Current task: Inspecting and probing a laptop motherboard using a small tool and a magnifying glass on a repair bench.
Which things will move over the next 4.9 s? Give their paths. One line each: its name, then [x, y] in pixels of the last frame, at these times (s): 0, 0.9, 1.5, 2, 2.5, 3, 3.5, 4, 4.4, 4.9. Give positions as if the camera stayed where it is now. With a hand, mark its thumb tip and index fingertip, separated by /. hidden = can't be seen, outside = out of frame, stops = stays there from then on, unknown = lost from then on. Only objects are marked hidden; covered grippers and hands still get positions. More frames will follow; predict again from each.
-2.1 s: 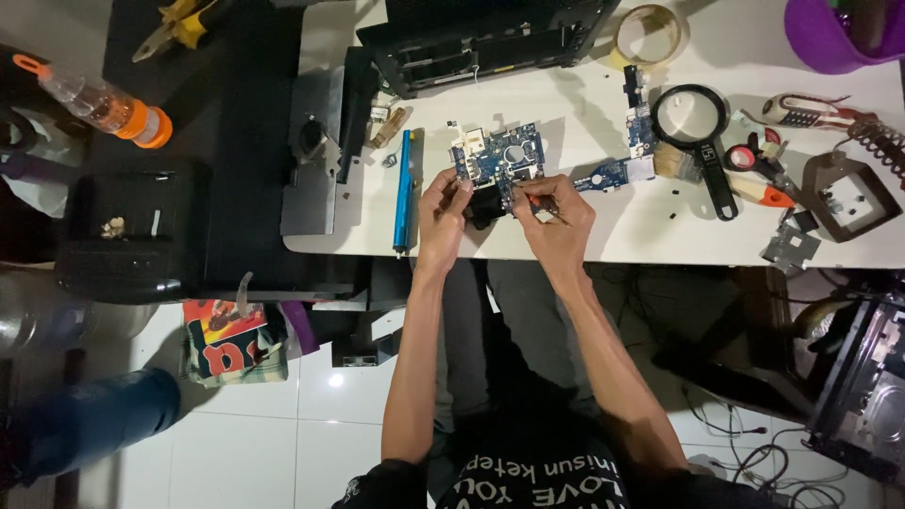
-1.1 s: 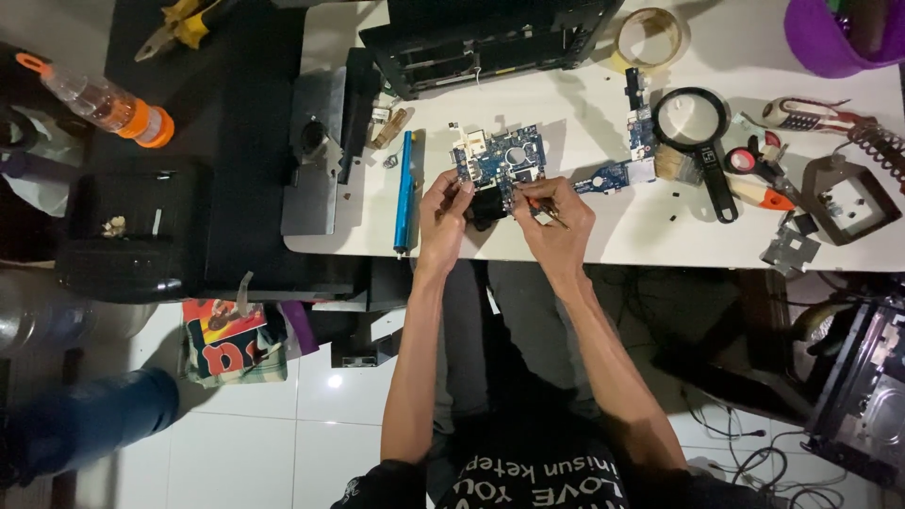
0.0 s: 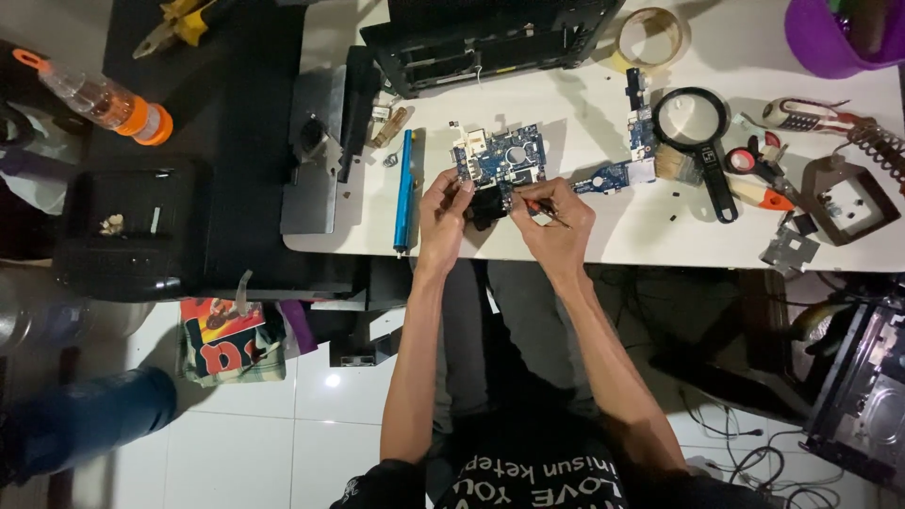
black magnifying glass: [699, 141] [699, 141] [699, 141] [699, 141] [699, 141] [699, 141] [699, 141] [698, 139] [585, 184] [532, 221]
right hand: [519, 195]/[522, 196] [517, 194]/[520, 196] [515, 196]/[522, 198] [515, 195]/[520, 196] [516, 196]/[521, 197] [517, 195]/[522, 197] [650, 173]/[619, 177] [703, 164]/[723, 155] [609, 218]/[619, 196] [561, 240]/[568, 216]

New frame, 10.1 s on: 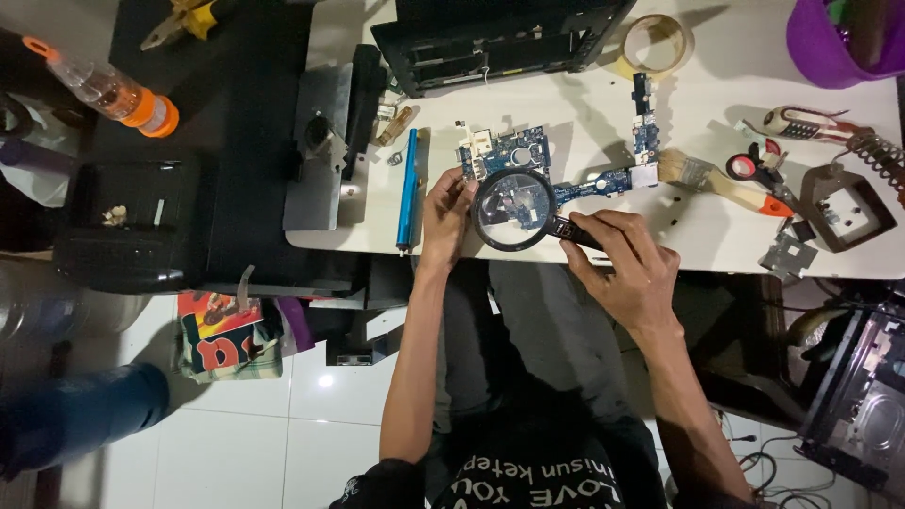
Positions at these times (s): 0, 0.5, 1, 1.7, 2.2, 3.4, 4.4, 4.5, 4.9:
small orange-handled probe tool: hidden hidden hidden [681, 186] [567, 176] [554, 183] stops
black magnifying glass: [536, 218] [545, 210] [679, 148] [695, 141] stops
right hand: [561, 238]/[571, 213] [568, 230]/[579, 209] [685, 173]/[703, 167] [740, 170]/[674, 151] [531, 178]/[536, 165] [528, 184]/[530, 177] stops

